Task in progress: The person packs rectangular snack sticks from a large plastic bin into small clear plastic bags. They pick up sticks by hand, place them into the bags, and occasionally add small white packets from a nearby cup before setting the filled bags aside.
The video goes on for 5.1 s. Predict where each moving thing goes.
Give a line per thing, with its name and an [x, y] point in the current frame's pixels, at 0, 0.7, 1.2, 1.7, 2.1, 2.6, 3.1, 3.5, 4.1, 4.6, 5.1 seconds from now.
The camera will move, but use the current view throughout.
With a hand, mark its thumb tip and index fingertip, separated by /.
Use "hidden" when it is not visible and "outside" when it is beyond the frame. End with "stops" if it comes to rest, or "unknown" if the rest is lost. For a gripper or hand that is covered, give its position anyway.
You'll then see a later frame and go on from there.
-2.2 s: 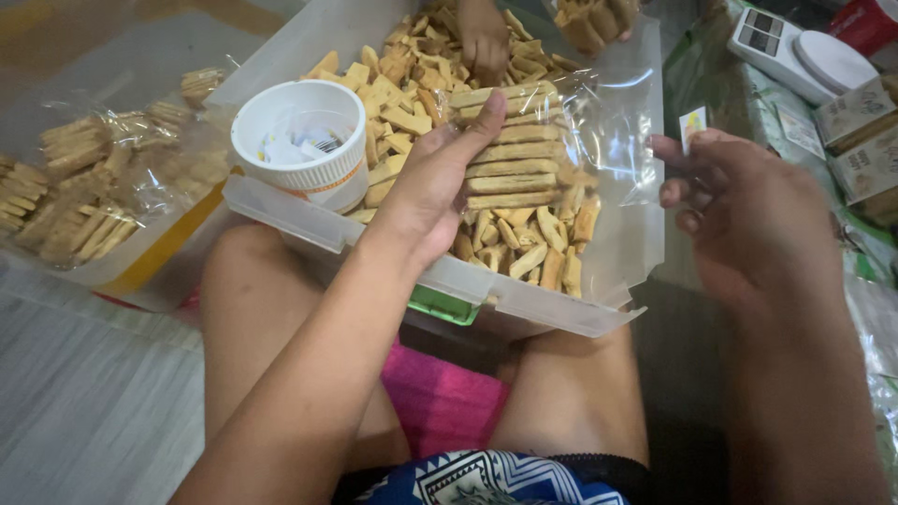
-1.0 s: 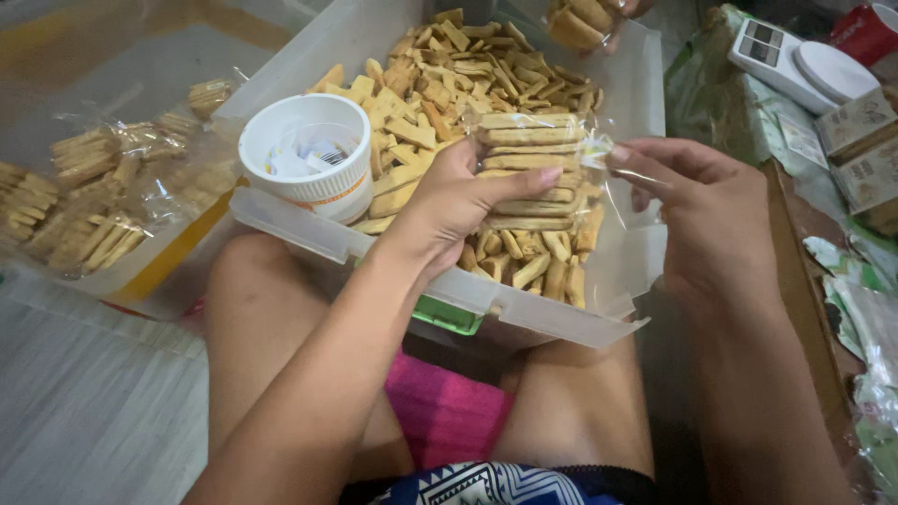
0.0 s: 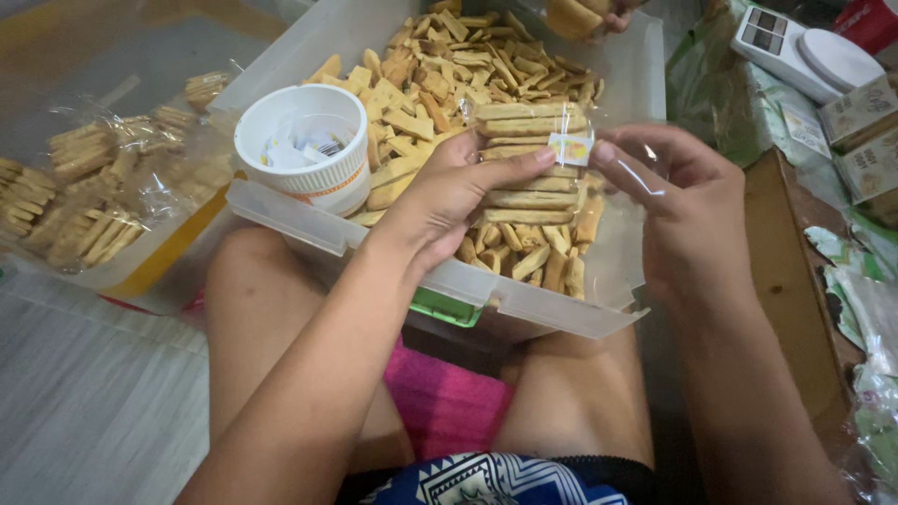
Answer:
clear bag filled with snack sticks: [530, 163] [535, 158] [661, 189] [31, 151] [93, 161] hidden hidden hidden hidden hidden hidden
small white and yellow packet: [570, 149] [530, 178] [282, 168] [60, 159] hidden hidden hidden hidden hidden hidden hidden
small clear plastic bag: hidden hidden hidden hidden hidden hidden hidden [773, 221] [702, 171] [678, 161] [548, 179]
left hand: [543, 160]/[547, 135] [519, 147]/[539, 124] [644, 176]/[627, 103] [173, 170]/[146, 156] [159, 206]/[125, 197] outside outside [537, 0]/outside [549, 18]/outside [584, 48]/[526, 10] [569, 115]/[562, 145]
right hand: [600, 160]/[606, 144] [638, 164]/[638, 150] [743, 104]/[713, 118] [612, 189]/[593, 179] [602, 235]/[587, 221] [847, 220]/[851, 222] [854, 223]/[852, 231] [793, 177]/[791, 184] [697, 194]/[705, 188] [691, 184]/[696, 170] [582, 168]/[575, 166]

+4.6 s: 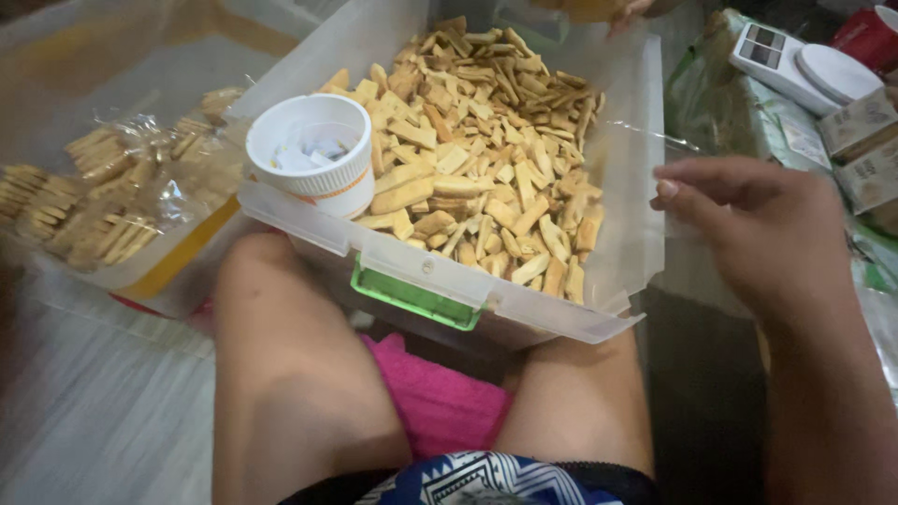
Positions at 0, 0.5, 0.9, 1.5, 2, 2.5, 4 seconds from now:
small clear plastic bag: [652, 168] [531, 188] [530, 181] [528, 185] [556, 207] [535, 219] [589, 184]
left hand: [557, 65]/[505, 33] [548, 127]/[544, 156] [521, 148]/[519, 162] [489, 134]/[496, 148] [561, 203]/[553, 159] [534, 169]/[535, 185] [524, 172]/[508, 166]
right hand: [664, 189]/[670, 176] [563, 177]/[558, 174] [554, 193]/[552, 175] [571, 191]/[566, 186] [584, 196]/[574, 169] [564, 180]/[558, 173] [631, 150]/[637, 154]

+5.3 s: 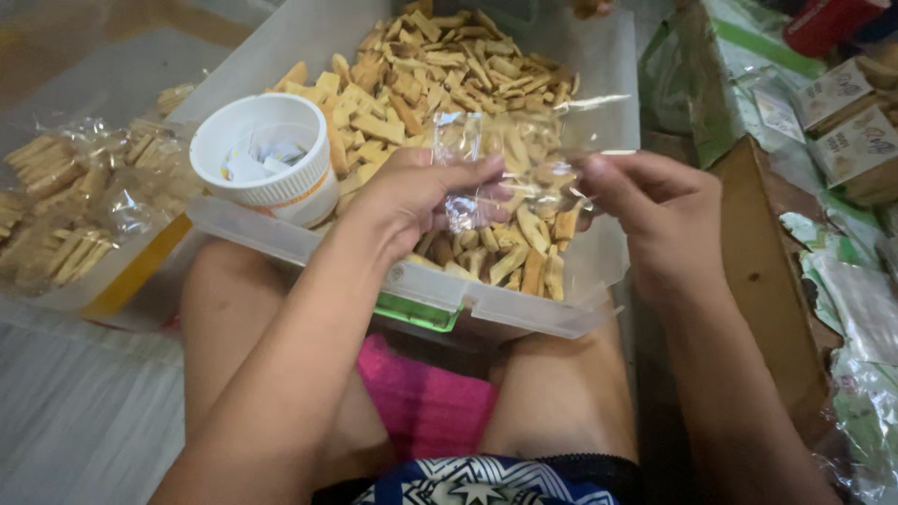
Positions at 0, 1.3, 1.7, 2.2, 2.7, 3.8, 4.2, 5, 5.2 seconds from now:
small clear plastic bag: [522, 161] [489, 116] [492, 117] [489, 115] [518, 142] [512, 147] [516, 133] [536, 161] [530, 170]
wide golden snack stick: hidden hidden hidden [618, 79] [639, 99] [662, 134] [629, 142] [597, 151] [551, 170]
left hand: [490, 161]/[497, 169] [457, 114]/[469, 135] [459, 114]/[470, 133] [458, 113]/[472, 133] [489, 126]/[500, 147] [493, 142]/[498, 153] [497, 148]/[495, 138] [509, 156]/[513, 151] [513, 159]/[522, 155]
right hand: [599, 163]/[581, 163] [482, 225]/[496, 211] [494, 196]/[498, 196] [650, 84]/[636, 69] [676, 109]/[679, 89] [696, 145]/[698, 120] [656, 155]/[661, 128] [619, 182]/[636, 150] [582, 205]/[594, 173]

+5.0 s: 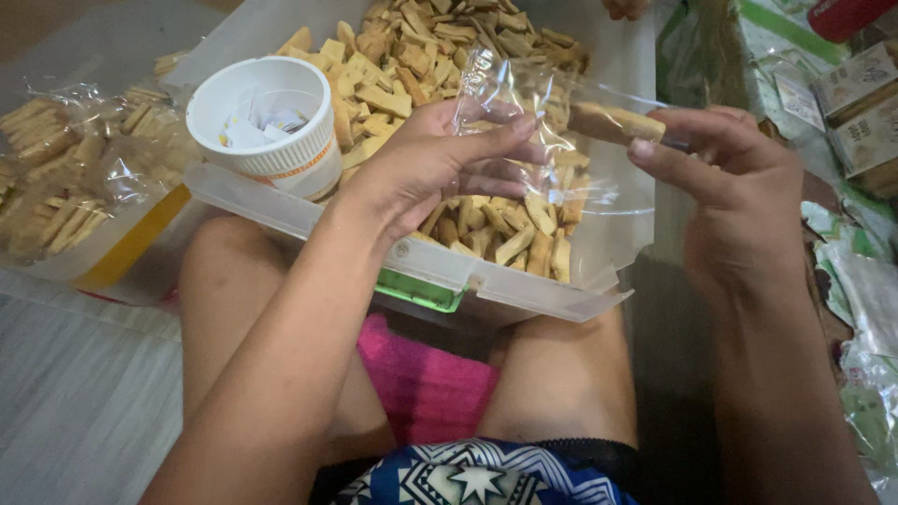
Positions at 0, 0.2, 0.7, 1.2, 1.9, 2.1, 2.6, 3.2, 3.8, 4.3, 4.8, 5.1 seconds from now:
small clear plastic bag: [550, 133] [543, 143] [560, 139] [561, 120] [565, 135] [558, 125] [496, 66] [479, 57] [480, 55] [493, 62] stops
wide golden snack stick: [616, 125] [566, 143] [536, 167] [553, 150] [553, 180] [543, 170] [478, 111] [472, 105] [475, 104] [484, 110] stops
flat pale snack stick: hidden hidden hidden hidden hidden hidden hidden hidden hidden [584, 166] [627, 116] [642, 100]
left hand: [522, 126]/[526, 123] [526, 129]/[535, 126] [527, 134]/[534, 126] [533, 147]/[533, 148] [531, 156]/[535, 161] [527, 150]/[527, 154] [469, 96]/[471, 95] [459, 94]/[457, 91] [464, 89]/[464, 95] [472, 90]/[471, 96] stops
right hand: [638, 159]/[659, 124] [598, 182]/[612, 148] [553, 199]/[556, 166] [584, 170]/[586, 143] [572, 207]/[570, 174] [588, 195]/[582, 151] [553, 187]/[548, 175] [519, 163]/[509, 140] [570, 234]/[571, 183] [557, 189]/[566, 159] [635, 116]/[619, 136] [645, 116]/[645, 105]

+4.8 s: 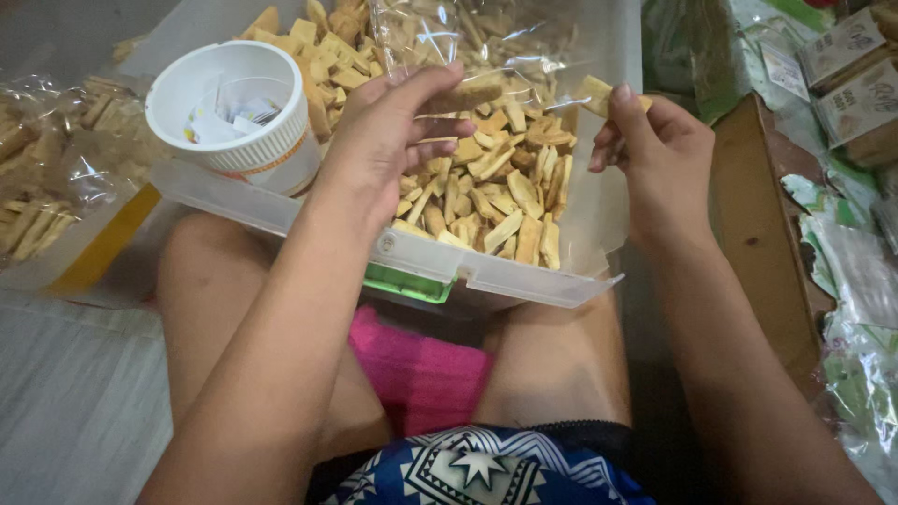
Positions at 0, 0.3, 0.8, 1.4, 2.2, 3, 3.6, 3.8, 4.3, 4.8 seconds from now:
small clear plastic bag: [470, 53] [468, 46] [497, 48] [509, 67] [509, 137] [490, 137] [503, 125] [498, 127] [494, 128] [464, 68]
wide golden snack stick: [466, 93] [462, 95] [474, 98] [494, 116] [484, 166] [462, 172] [462, 166] [459, 170] [467, 164] [617, 97]
flat pale snack stick: [612, 98] [628, 81] [689, 16] [606, 65] [507, 92] [495, 79] [492, 77] [489, 78] [490, 80] [421, 29]
left hand: [450, 76]/[453, 81] [450, 77]/[454, 81] [461, 82]/[466, 86] [477, 95]/[486, 89] [503, 109]/[507, 109] [480, 80]/[506, 93] [474, 73]/[494, 94] [475, 72]/[494, 96] [483, 80]/[493, 95] [413, 27]/[430, 58]
right hand: [621, 97]/[605, 119] [631, 98]/[631, 86] [708, 36]/[695, 36] [614, 94]/[627, 50] [542, 140]/[547, 102] [517, 110]/[548, 76] [529, 173]/[515, 149] [546, 166]/[500, 153] [512, 158]/[501, 170] [669, 106]/[647, 106]

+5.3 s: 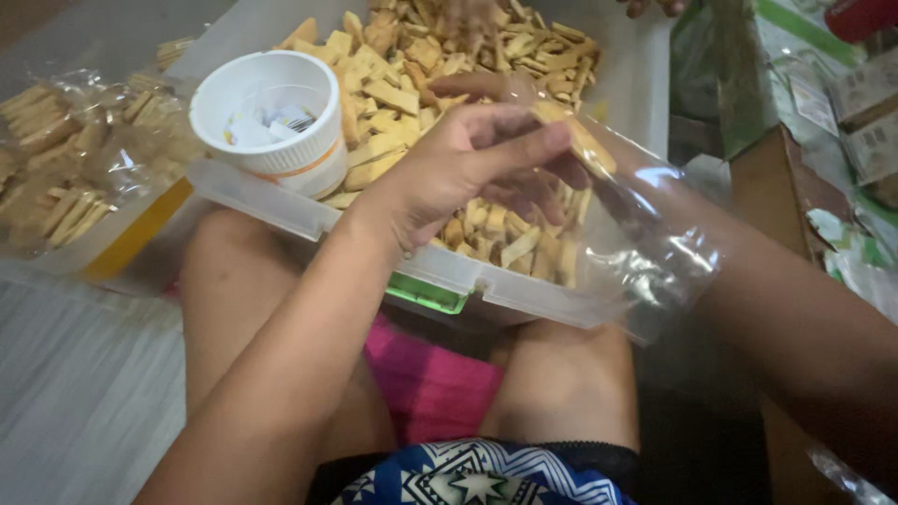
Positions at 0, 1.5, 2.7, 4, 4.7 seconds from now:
small clear plastic bag: [624, 217] [535, 129] [542, 131] [536, 123] [540, 155]
flat pale snack stick: [575, 137] [498, 76] [511, 91] [507, 73] [527, 97]
rectangular snack stick: hidden [680, 115] [508, 177] [509, 171] [515, 193]
left hand: [557, 130]/[566, 153] [489, 72]/[499, 95] [500, 82]/[512, 108] [494, 68]/[509, 86] [515, 90]/[529, 111]
right hand: [549, 175]/[490, 126] [703, 144]/[695, 128] [633, 115]/[622, 119] [704, 97]/[661, 108] [604, 174]/[581, 163]

